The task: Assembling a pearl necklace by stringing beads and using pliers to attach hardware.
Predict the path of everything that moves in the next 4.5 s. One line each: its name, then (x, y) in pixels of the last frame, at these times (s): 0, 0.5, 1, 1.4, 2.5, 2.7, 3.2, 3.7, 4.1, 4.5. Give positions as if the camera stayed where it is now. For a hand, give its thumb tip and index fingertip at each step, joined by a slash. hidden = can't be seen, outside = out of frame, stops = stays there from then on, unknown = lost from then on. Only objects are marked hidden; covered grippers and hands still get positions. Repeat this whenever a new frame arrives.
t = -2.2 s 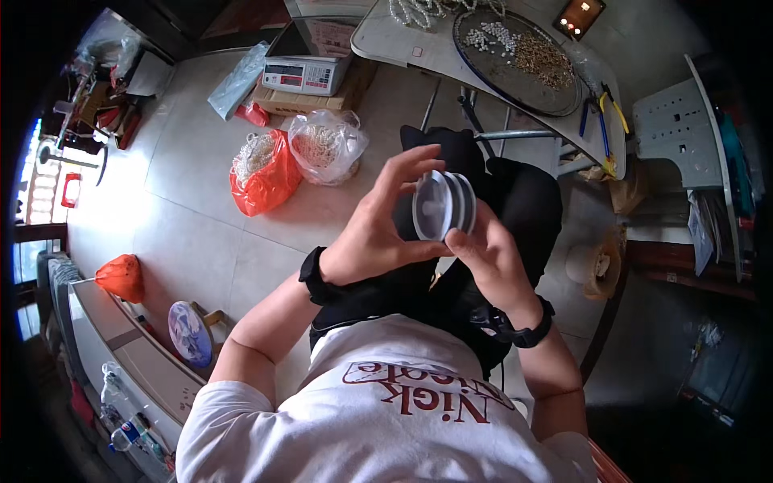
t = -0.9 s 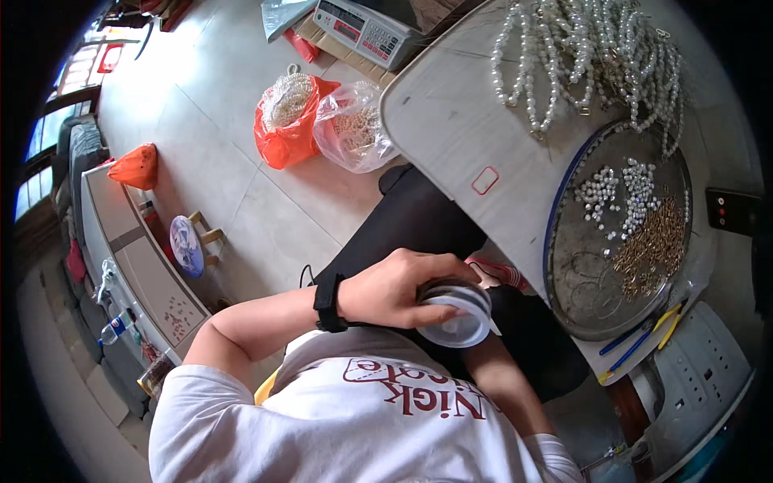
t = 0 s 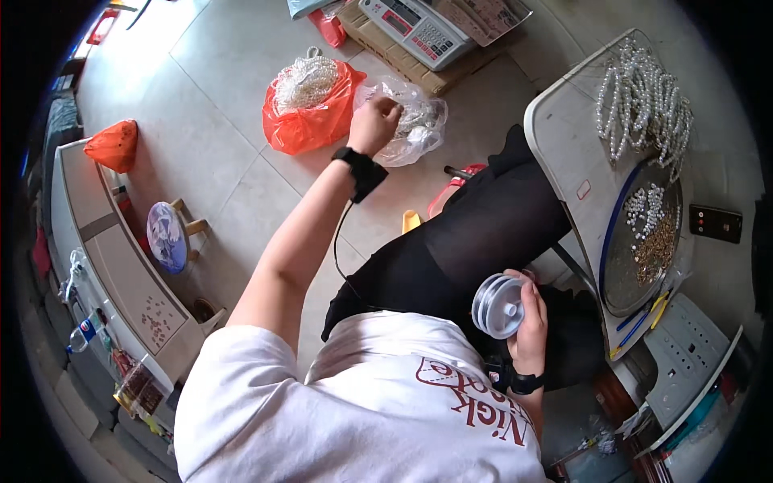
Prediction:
white plastic wire spool: (499, 305) (515, 283) (488, 354) (507, 406) (555, 365) (530, 356) (512, 291) (495, 311) (527, 361) (549, 328)
pearl bracelet: hidden hidden (416, 225) (509, 276) hidden hidden hidden hidden hidden hidden
thin beading wire: hidden hidden hidden hidden hidden (530, 287) (471, 246) (503, 256) hidden hidden
left hand: (402, 108)/(401, 106) (393, 119)/(387, 111) (389, 179)/(426, 148) (500, 236)/(511, 217) (537, 323)/(551, 289) (519, 298)/(525, 280) (454, 230)/(459, 236) (493, 252)/(495, 245) (479, 261)/(473, 261) (479, 214)/(473, 230)
right hand: (533, 283)/(510, 274) (530, 273)/(505, 272) (495, 255)/(451, 262) (527, 309)/(506, 311) (558, 312)/(555, 290) (529, 308)/(532, 286) (529, 281)/(533, 254) (490, 284)/(528, 248) (474, 301)/(522, 270) (532, 293)/(556, 275)

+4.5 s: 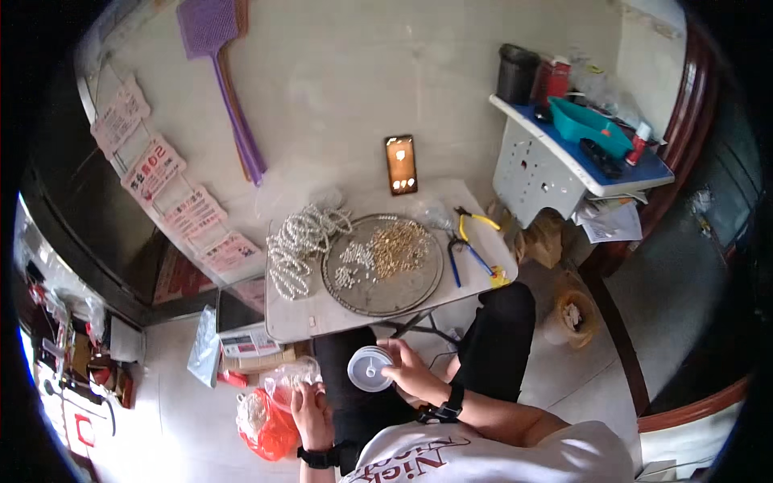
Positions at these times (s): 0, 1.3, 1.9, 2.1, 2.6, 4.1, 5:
white plastic wire spool: (371, 368) (534, 372) (534, 380) (542, 367) (542, 367) hidden hidden
left hand: (303, 382)/(310, 389) (481, 335)/(480, 346) (524, 347)/(520, 353) (519, 344)/(515, 351) (468, 323)/(474, 333) (367, 358)/(380, 354) (317, 338)/(327, 333)
right hand: (381, 367)/(380, 345) (532, 372)/(528, 371) (540, 384)/(534, 384) (549, 378)/(537, 389) (495, 355)/(492, 337) (367, 341)/(363, 337) (298, 243)/(307, 238)

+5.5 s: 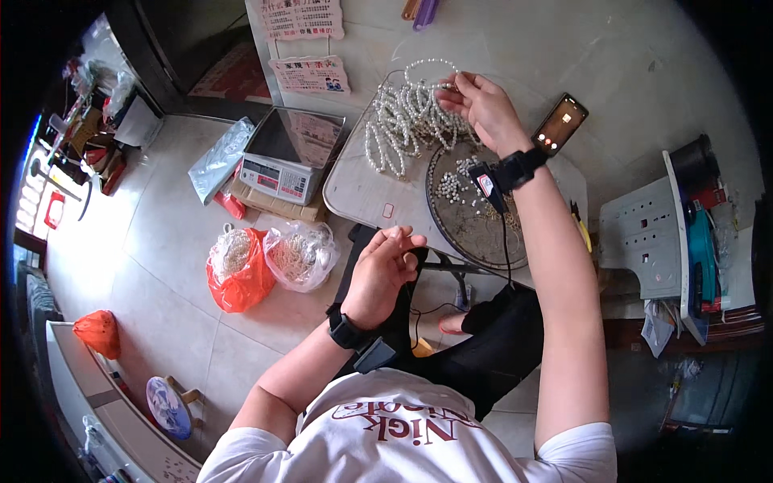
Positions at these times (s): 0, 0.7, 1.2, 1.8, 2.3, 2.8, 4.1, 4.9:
pearl bracelet: (430, 74) (419, 293) (445, 323) (456, 323) (465, 294) (407, 257) (465, 317) (477, 328)
thin beading wire: hidden hidden hidden (424, 384) (414, 395) (431, 314) (480, 313) (505, 324)
left hand: (395, 232)/(407, 233) (416, 257)/(430, 262) (450, 294)/(463, 296) (457, 298)/(463, 313) (462, 292)/(466, 317) (393, 221)/(418, 234) (494, 279)/(488, 302) (495, 311)/(479, 340)
right hand: (461, 75)/(449, 77) (442, 329)/(445, 308) (457, 320)/(462, 308) (476, 303)/(476, 295) (499, 286)/(477, 279) (446, 326)/(432, 326) (490, 332)/(492, 326) (517, 333)/(518, 329)

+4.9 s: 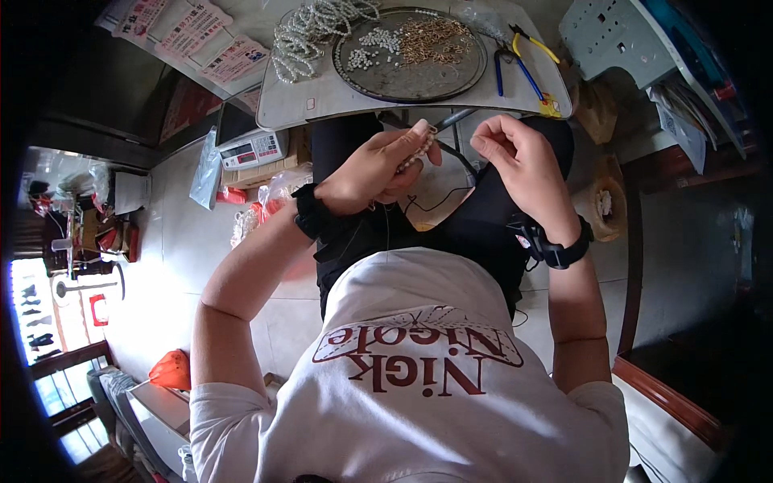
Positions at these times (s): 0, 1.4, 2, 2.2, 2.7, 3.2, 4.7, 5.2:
pearl bracelet: (418, 150) (392, 162) (387, 160) (389, 160) (385, 158) (391, 156) hidden hidden
thin beading wire: (453, 135) (442, 173) (436, 175) (438, 176) (440, 171) (439, 175) (505, 124) (493, 117)
left hand: (422, 122)/(433, 165) (397, 138)/(390, 171) (393, 136)/(387, 169) (395, 135)/(389, 169) (391, 131)/(383, 167) (399, 132)/(397, 165) (493, 136)/(498, 131) (498, 131)/(508, 124)
right hand: (477, 142)/(480, 140) (501, 144)/(490, 148) (493, 150)/(490, 149) (495, 149)/(491, 148) (506, 144)/(503, 145) (516, 141)/(515, 142) (513, 117)/(515, 117) (495, 109)/(498, 106)

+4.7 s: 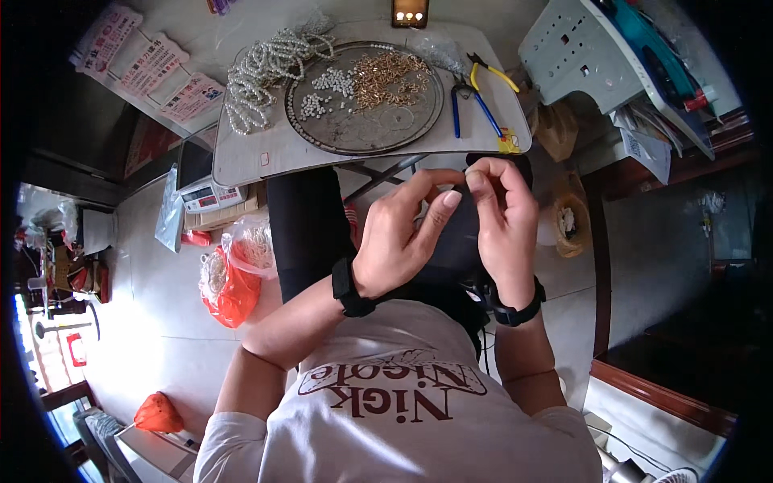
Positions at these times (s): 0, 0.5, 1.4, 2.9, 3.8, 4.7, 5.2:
yellow-handled cutting pliers: (484, 70) (484, 70) (477, 67) (432, 178) (485, 110) stops
thin beading wire: (464, 182) (451, 173) (452, 119) (390, 162) (309, 185) (363, 226) (361, 165)
left hand: (451, 197)/(457, 189) (456, 188)/(468, 177) (433, 121)/(450, 124) (379, 177)/(382, 170) (180, 138)/(185, 124) (359, 240)/(369, 224) (361, 182)/(384, 174)
right hand: (473, 175)/(474, 173) (454, 167)/(457, 160) (478, 63)/(481, 66) (436, 177)/(428, 201) (433, 208)/(427, 232) (370, 221)/(369, 228) (390, 166)/(381, 158)

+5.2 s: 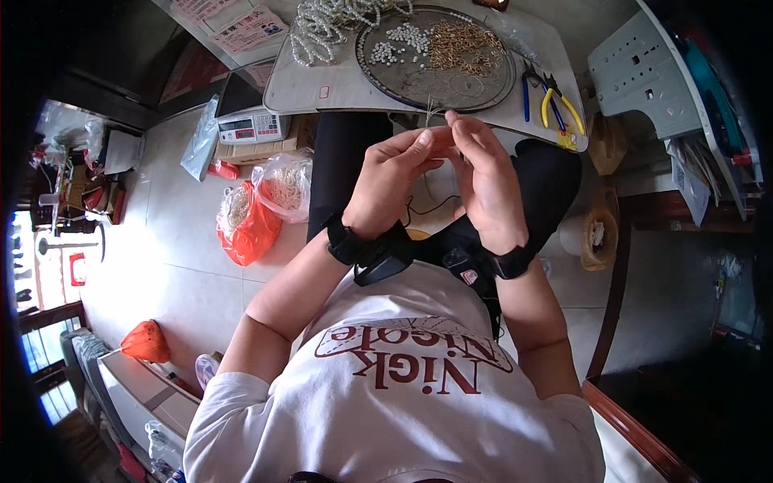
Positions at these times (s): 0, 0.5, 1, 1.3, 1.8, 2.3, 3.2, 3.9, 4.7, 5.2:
yellow-handled cutting pliers: (554, 99) (554, 93) (475, 129) (433, 138) (551, 87) (552, 102) (552, 102) (552, 102) (549, 103) (451, 148)
thin beading wire: (430, 117) (405, 108) (383, 97) (395, 104) (370, 90) (347, 136) (395, 162) (437, 112) (398, 89) (409, 93)
left hand: (426, 134)/(448, 132) (399, 118)/(417, 124) (382, 114)/(393, 119) (391, 123)/(399, 124) (371, 102)/(388, 105) (232, 75)/(244, 64) (382, 179)/(388, 173) (436, 130)/(456, 140) (395, 106)/(409, 115) (404, 112)/(412, 117)
right hand: (461, 123)/(451, 115) (537, 92)/(569, 85) (480, 132)/(452, 134) (446, 136)/(407, 152) (542, 89)/(561, 87) (426, 169)/(421, 195) (406, 162)/(411, 157) (452, 109)/(440, 113) (555, 113)/(565, 100) (455, 148)/(419, 161)

